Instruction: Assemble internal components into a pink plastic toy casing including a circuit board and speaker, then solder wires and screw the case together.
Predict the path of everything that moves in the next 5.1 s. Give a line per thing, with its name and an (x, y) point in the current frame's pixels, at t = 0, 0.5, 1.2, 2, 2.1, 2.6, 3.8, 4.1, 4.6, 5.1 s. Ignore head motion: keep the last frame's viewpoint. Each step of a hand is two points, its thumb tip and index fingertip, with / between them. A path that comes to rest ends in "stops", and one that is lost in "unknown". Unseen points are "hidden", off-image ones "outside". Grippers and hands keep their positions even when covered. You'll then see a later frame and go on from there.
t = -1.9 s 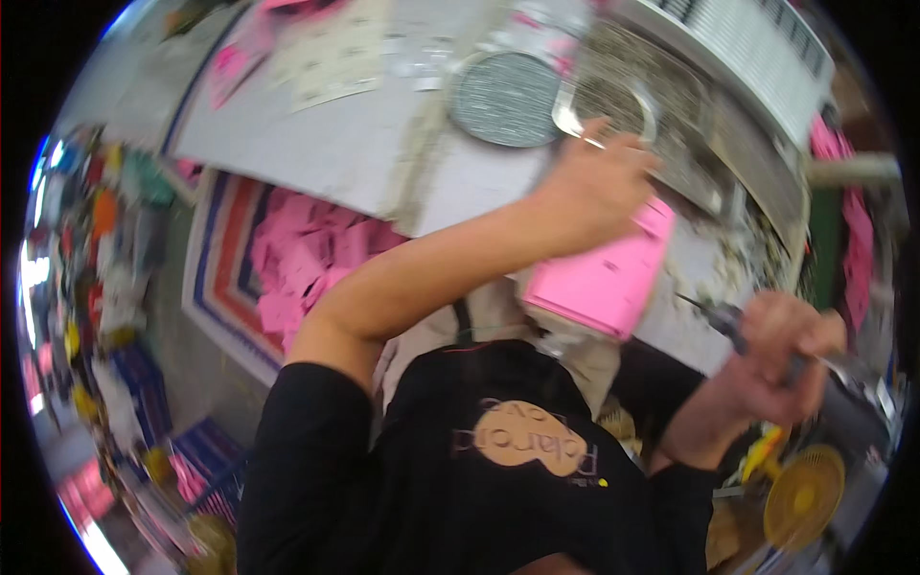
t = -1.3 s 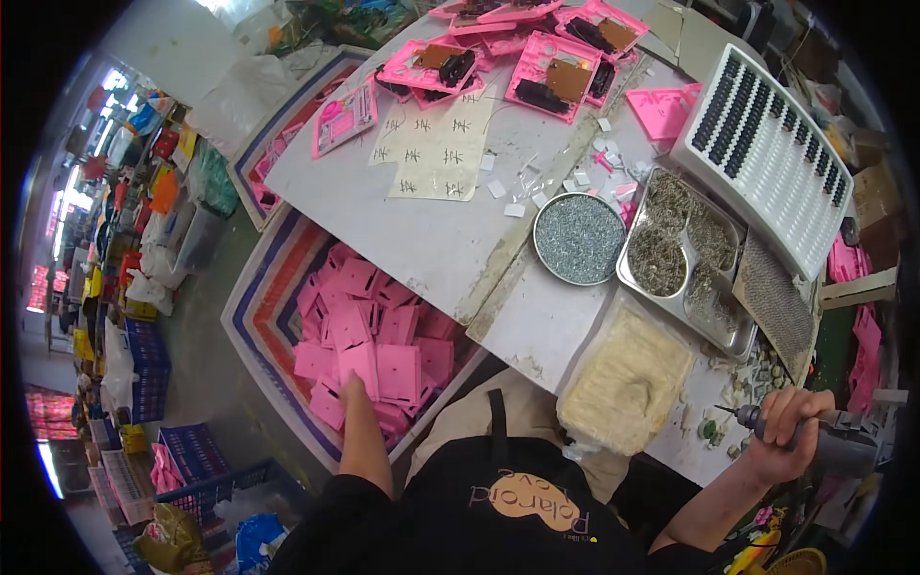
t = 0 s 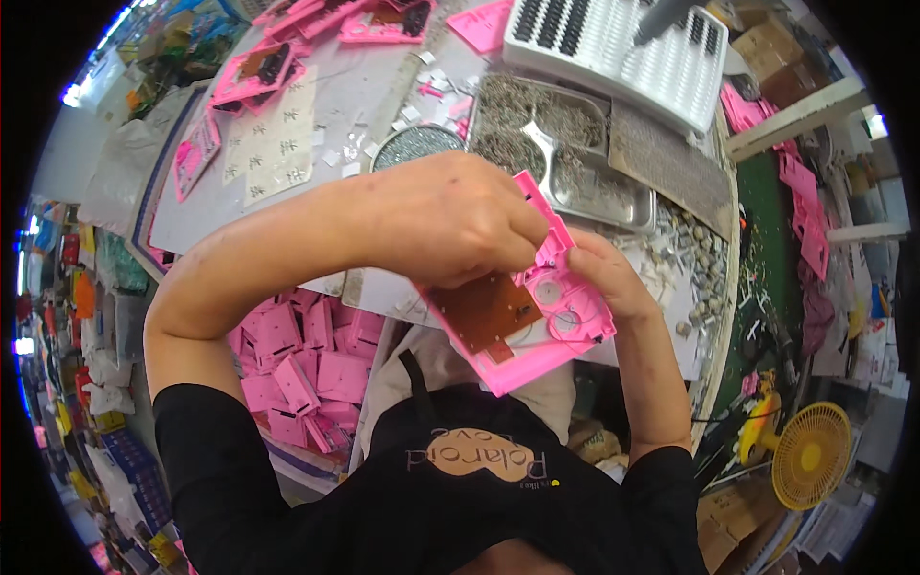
small round black speaker: hidden hidden hidden hidden hidden hidden hidden (639, 254) (532, 335) (536, 335)
left hand: (488, 266)/(485, 254) (510, 346)/(524, 329) (494, 415)/(514, 403) (448, 408)/(448, 397) (455, 373)/(456, 355) (453, 360)/(460, 349) (454, 358)/(458, 348) (458, 360)/(464, 350) (455, 357)/(463, 344) (456, 354)/(472, 338)
right hand: (564, 244)/(518, 229) (570, 288)/(575, 275) (557, 394)/(564, 336) (473, 362)/(478, 341) (472, 359)/(477, 341) (484, 370)/(477, 317) (711, 21)/(717, 19) (653, 268)/(661, 249) (546, 342)/(544, 327) (615, 313)/(620, 290)

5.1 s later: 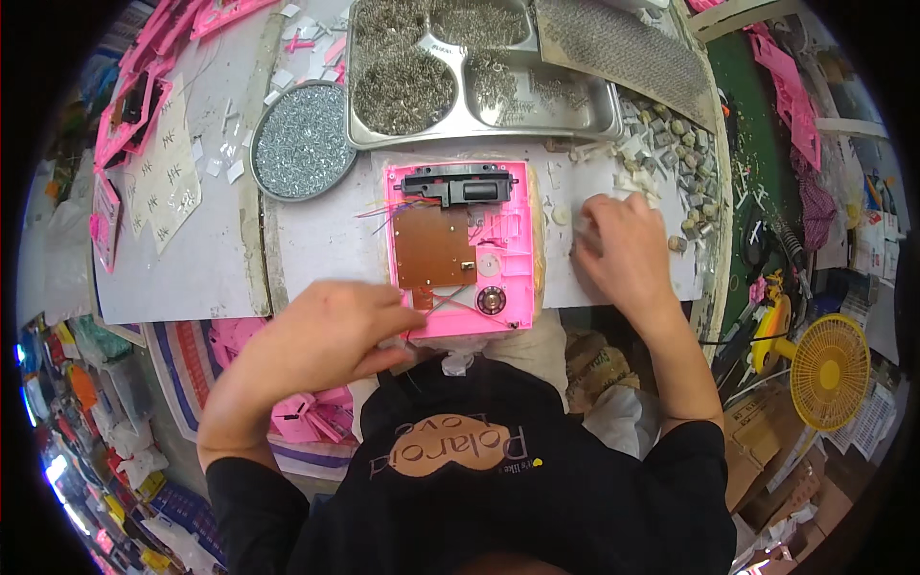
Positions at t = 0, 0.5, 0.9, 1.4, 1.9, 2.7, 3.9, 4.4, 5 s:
white plastic button piece: (585, 227) (612, 245) (571, 319) (506, 339) (591, 345) (591, 293) (505, 269) stops
small metal spring: hidden hidden (520, 305) (538, 330) (554, 352) (556, 282) hidden hidden hidden
left hand: (403, 348)/(416, 325) (551, 106)/(550, 96) (509, 302)/(515, 292) (484, 333)/(498, 330) (482, 246)/(493, 233) (495, 259)/(498, 250) (468, 294)/(491, 281) (465, 297)/(487, 281) (591, 311)/(561, 288)
right hand: (589, 238)/(589, 210) (606, 263)/(614, 233) (576, 334)/(586, 311) (525, 356)/(515, 340) (573, 372)/(580, 326) (576, 313)/(592, 281) (510, 282)/(511, 267) (652, 174)/(649, 156) (605, 317)/(609, 290)

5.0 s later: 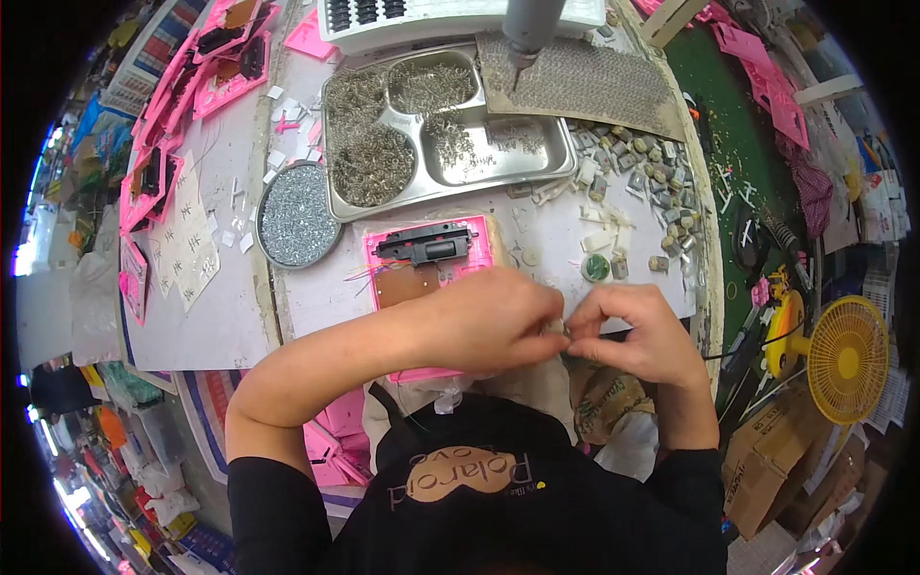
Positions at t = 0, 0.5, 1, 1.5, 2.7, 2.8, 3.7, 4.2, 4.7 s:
small grey motor: (563, 332) (584, 344) (639, 268) (601, 256) (515, 346) (516, 355) (528, 321) (484, 270) (488, 270)
left hand: (558, 345)/(530, 327) (501, 98)/(488, 93) (519, 86)/(504, 83) (487, 348)/(501, 337) (483, 357)/(478, 335) (481, 356)/(476, 345) (469, 320)/(473, 295) (397, 292)/(381, 266) (410, 308)/(403, 303)
right hand: (577, 348)/(578, 322) (594, 359)/(563, 319) (633, 287)/(639, 249) (609, 266)/(596, 237) (511, 361)/(504, 325) (513, 364)/(501, 338) (525, 332)/(519, 320) (487, 282)/(487, 260) (492, 283)/(490, 260)

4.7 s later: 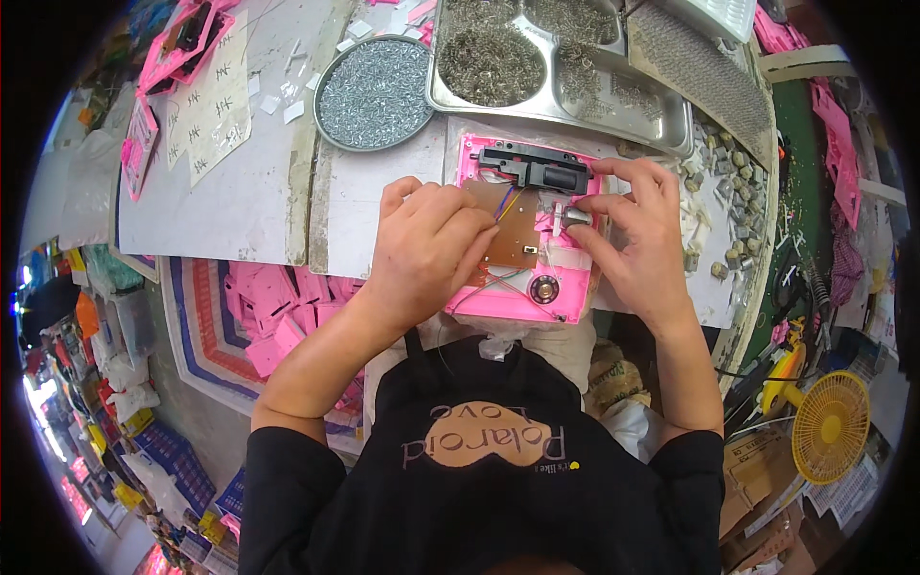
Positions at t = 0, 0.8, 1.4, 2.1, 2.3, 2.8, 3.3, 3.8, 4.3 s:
black-handled soldering iron: hidden hidden hidden hidden hidden (819, 319) (801, 381) (666, 301) (657, 296)
left hand: (487, 232)/(485, 224) (502, 234)/(502, 225) (516, 226)/(527, 204) (562, 196)/(566, 192) (563, 199)/(560, 202) (569, 220)/(564, 210) (561, 220)/(561, 212) stops
right hand: (582, 232)/(589, 208) (556, 232)/(554, 202) (580, 221)/(586, 208) (579, 212)/(593, 200) (590, 221)/(602, 211) (825, 337)/(819, 330) (804, 401)/(806, 364) (658, 316)/(678, 290) (649, 314)/(666, 290)

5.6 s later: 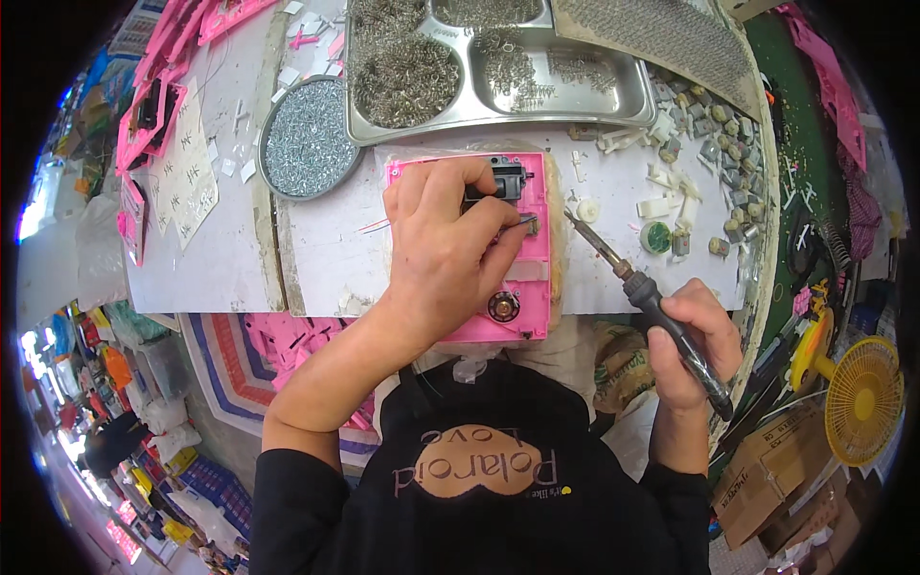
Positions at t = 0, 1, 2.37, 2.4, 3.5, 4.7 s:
black-handled soldering iron: (654, 309) (636, 306) (636, 310) (636, 310) (638, 312) (626, 323)
right hand: (646, 329)/(667, 300) (630, 328)/(649, 300) (631, 329)/(651, 301) (631, 329)/(651, 302) (634, 333)/(653, 305) (621, 339)/(639, 316)

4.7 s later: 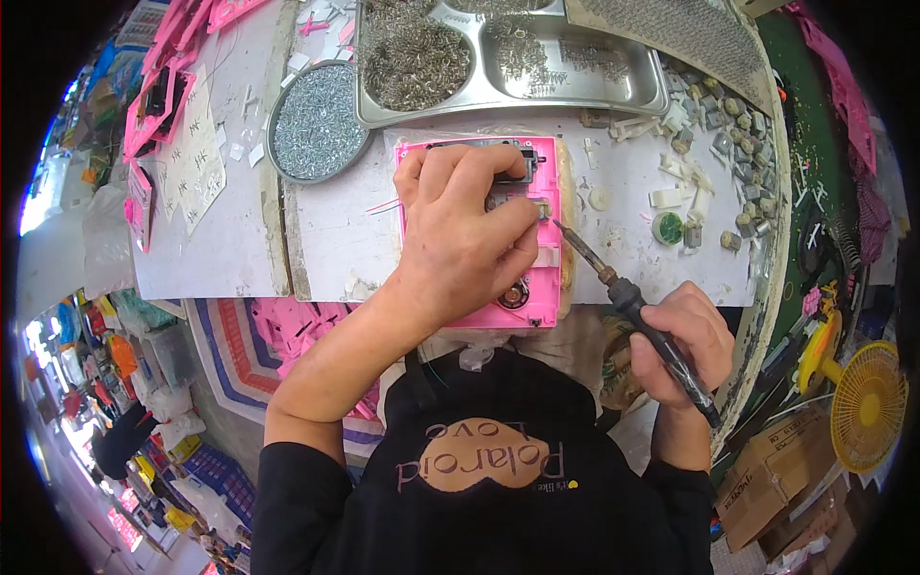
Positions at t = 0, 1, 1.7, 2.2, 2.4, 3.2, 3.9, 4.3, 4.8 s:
black-handled soldering iron: (637, 313) (668, 236) (510, 161) (504, 182) (581, 225) (597, 284) (587, 276) (592, 279) (598, 279)
left hand: (520, 230)/(524, 219) (476, 186)/(474, 180) (462, 192)/(468, 186) (455, 197)/(446, 195) (471, 205)/(462, 198) stops
right hand: (631, 329)/(650, 306) (649, 282)/(679, 233) (483, 183)/(456, 111) (486, 177)/(455, 116) (528, 218)/(528, 159) (592, 307)/(606, 283) (582, 291)/(586, 275) (584, 297)/(593, 276) (591, 296)/(601, 276)

